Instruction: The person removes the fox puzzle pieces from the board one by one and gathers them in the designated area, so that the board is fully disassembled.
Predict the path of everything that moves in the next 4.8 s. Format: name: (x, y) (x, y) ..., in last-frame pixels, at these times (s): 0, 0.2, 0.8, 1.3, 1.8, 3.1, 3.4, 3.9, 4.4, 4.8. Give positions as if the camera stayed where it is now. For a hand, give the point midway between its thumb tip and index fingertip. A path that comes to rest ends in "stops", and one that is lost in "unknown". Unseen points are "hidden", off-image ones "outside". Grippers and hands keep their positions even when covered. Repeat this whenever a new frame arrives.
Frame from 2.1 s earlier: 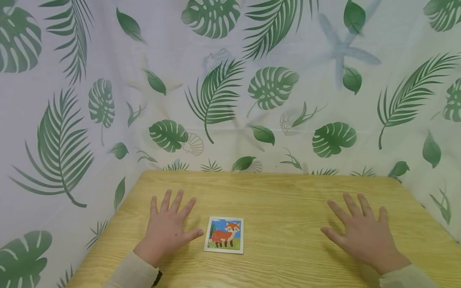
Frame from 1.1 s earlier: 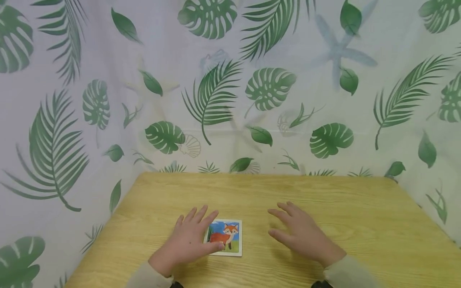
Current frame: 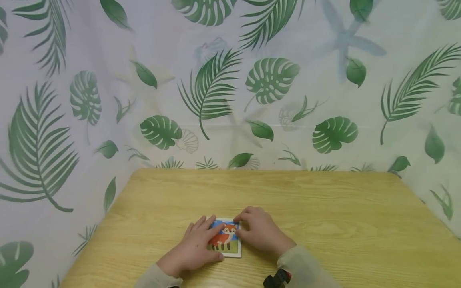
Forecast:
fox head corner puzzle piece: (233, 226) (233, 226) (233, 228) (233, 227) (233, 226) (278, 229) (287, 233) (297, 232) (305, 230) (305, 231)
right hand: (242, 219) (241, 220) (241, 222) (240, 220) (239, 218) (281, 217) (289, 221) (298, 220) (304, 217) (303, 219)

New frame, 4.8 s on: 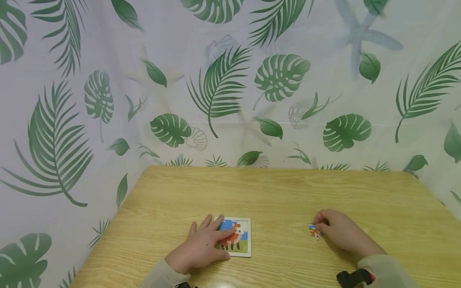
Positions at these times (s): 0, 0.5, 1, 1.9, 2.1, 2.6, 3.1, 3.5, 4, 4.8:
right hand: (314, 219) (314, 219) (313, 217) (280, 215) (269, 216) (247, 216) (241, 220) (243, 219) (241, 220) (239, 216)

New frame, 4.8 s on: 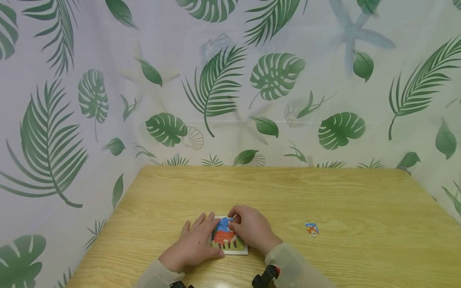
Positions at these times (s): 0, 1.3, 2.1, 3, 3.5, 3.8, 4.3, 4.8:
blue sky puzzle piece with fox ear: (228, 222) (245, 220) (282, 222) (291, 226) stops
right hand: (236, 214) (255, 210) (287, 212) (294, 216) (295, 217) (294, 216) (293, 212) (283, 208)

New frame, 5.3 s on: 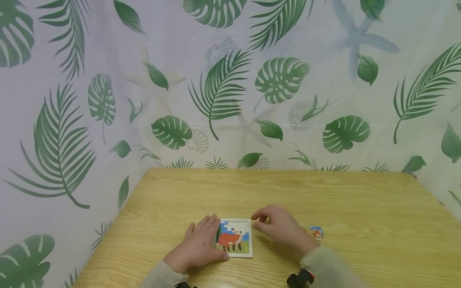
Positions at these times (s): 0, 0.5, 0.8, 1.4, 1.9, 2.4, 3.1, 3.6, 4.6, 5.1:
blue corner puzzle piece with treetop: (224, 226) (224, 226) (224, 226) (224, 226) (224, 226) (223, 226) (226, 224) (239, 222) (269, 223) (275, 224)
right hand: (257, 215) (236, 218) (232, 219) (234, 219) (232, 221) (233, 219) (234, 213) (246, 210) (274, 211) (279, 213)

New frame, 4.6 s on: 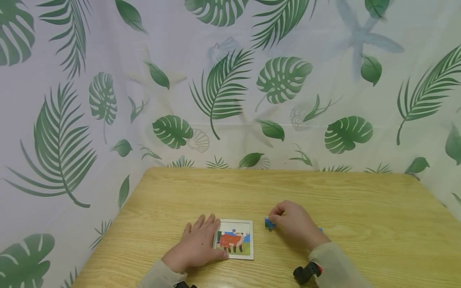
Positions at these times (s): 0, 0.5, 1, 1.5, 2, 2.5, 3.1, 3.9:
blue corner puzzle piece with treetop: (270, 224) (276, 225) (279, 227) stops
right hand: (275, 212) (279, 213) (281, 215) (281, 218) (282, 218) (282, 217) (282, 216) (280, 211)

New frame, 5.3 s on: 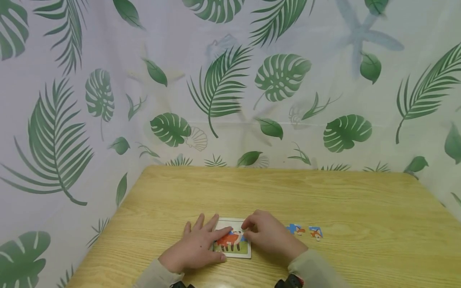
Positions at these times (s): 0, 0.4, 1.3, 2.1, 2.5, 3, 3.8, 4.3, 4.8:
fox chest puzzle piece with blue edge: (241, 237) (242, 237) (242, 236) (243, 232) (259, 229) (285, 232) (312, 245) (320, 249) (319, 249)
right hand: (249, 225) (250, 228) (249, 228) (254, 220) (267, 218) (291, 220) (314, 231) (321, 236) (320, 235)

